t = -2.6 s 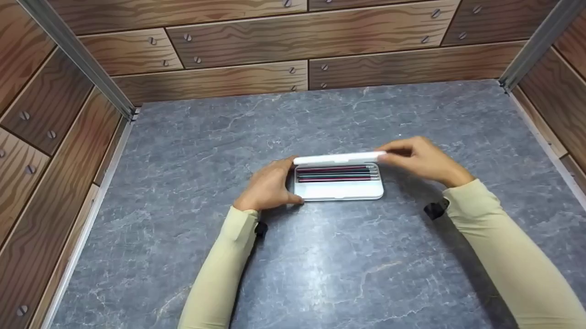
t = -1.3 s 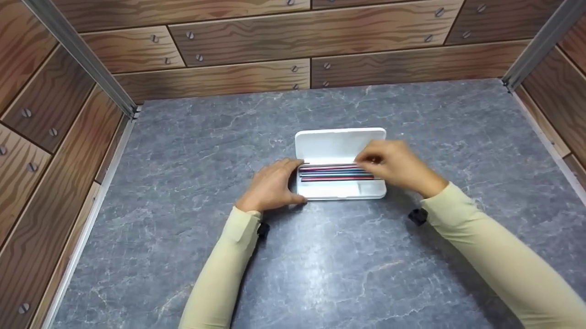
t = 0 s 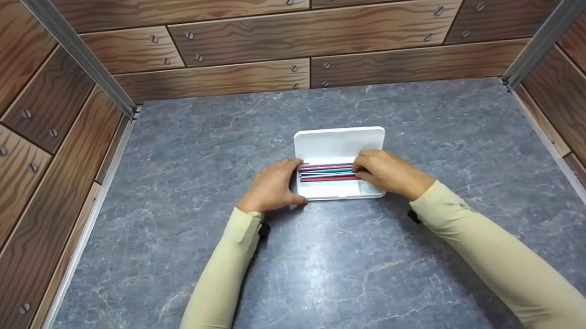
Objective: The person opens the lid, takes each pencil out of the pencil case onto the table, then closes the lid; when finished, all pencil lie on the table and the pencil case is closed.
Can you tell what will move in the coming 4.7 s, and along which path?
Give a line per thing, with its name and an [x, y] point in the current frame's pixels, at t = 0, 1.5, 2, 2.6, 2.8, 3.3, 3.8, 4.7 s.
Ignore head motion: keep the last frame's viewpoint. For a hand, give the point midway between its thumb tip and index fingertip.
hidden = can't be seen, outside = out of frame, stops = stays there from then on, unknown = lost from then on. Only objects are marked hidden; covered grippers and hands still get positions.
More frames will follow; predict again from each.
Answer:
dark blue pencil: hidden hidden hidden hidden hidden hidden [333, 172] [357, 132]
right hand: [362, 178] [399, 177] [399, 180] [380, 160] [365, 168] [360, 178] [358, 179] [382, 148]

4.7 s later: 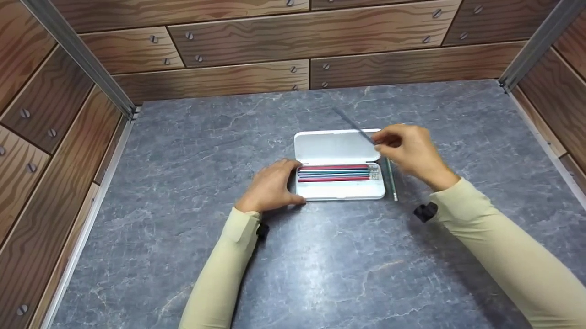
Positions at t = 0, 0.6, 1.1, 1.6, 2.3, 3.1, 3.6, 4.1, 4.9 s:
dark blue pencil: [359, 131] [400, 146] [399, 163] [397, 165] [396, 167] [395, 152] stops
teal pencil: hidden hidden hidden hidden hidden hidden hidden [334, 174] [357, 140]
right hand: [382, 149] [405, 158] [403, 171] [402, 172] [400, 174] [387, 146] [360, 176] [356, 179] [374, 155]

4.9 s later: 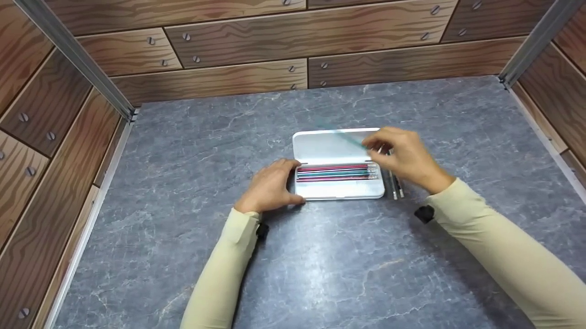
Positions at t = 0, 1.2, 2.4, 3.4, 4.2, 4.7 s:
teal pencil: [353, 141] [399, 161] [401, 166] stops
right hand: [373, 154] [408, 171] [404, 162] [361, 182] stops

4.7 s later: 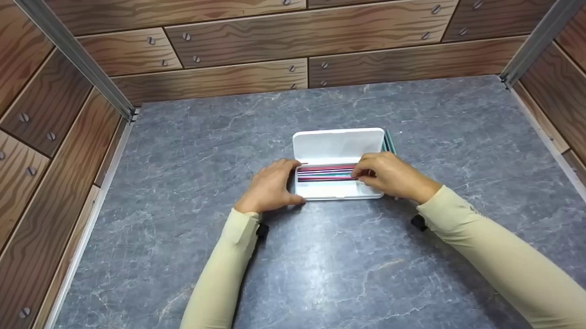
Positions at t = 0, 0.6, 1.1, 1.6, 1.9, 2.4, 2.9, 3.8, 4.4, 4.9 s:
red pencil: [333, 178] [349, 150] [375, 132] [406, 142] [407, 155] [404, 160] [404, 161] [406, 155] stops
right hand: [362, 183] [377, 163] [399, 153] [417, 163] [416, 171] [411, 176] [410, 174] [361, 171] [357, 176] [358, 178]

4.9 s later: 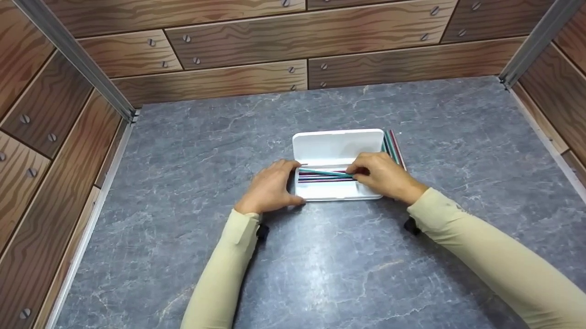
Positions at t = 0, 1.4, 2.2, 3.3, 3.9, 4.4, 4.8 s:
teal pencil: [333, 174] [392, 134] [411, 150] [410, 163] [404, 149] stops
right hand: [357, 179] [411, 151] [420, 164] [414, 173] [392, 159] [364, 174] [361, 177]

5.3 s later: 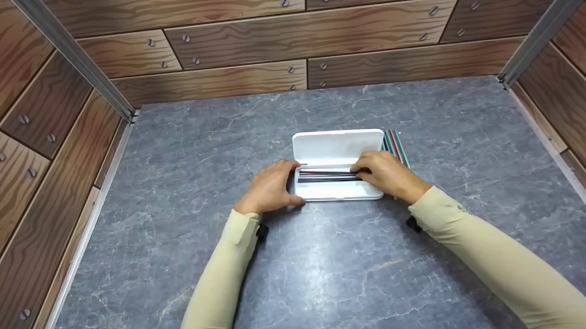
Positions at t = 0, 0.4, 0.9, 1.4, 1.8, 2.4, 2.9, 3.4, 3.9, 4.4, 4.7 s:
dark blue pencil: [333, 173] [336, 174] [340, 164] [357, 151] [382, 138] [415, 147] [414, 160] [413, 160] [409, 150] stops
right hand: [360, 178] [362, 179] [365, 172] [381, 164] [401, 155] [420, 165] [419, 174] [419, 174] [393, 166] [362, 178] [360, 180]

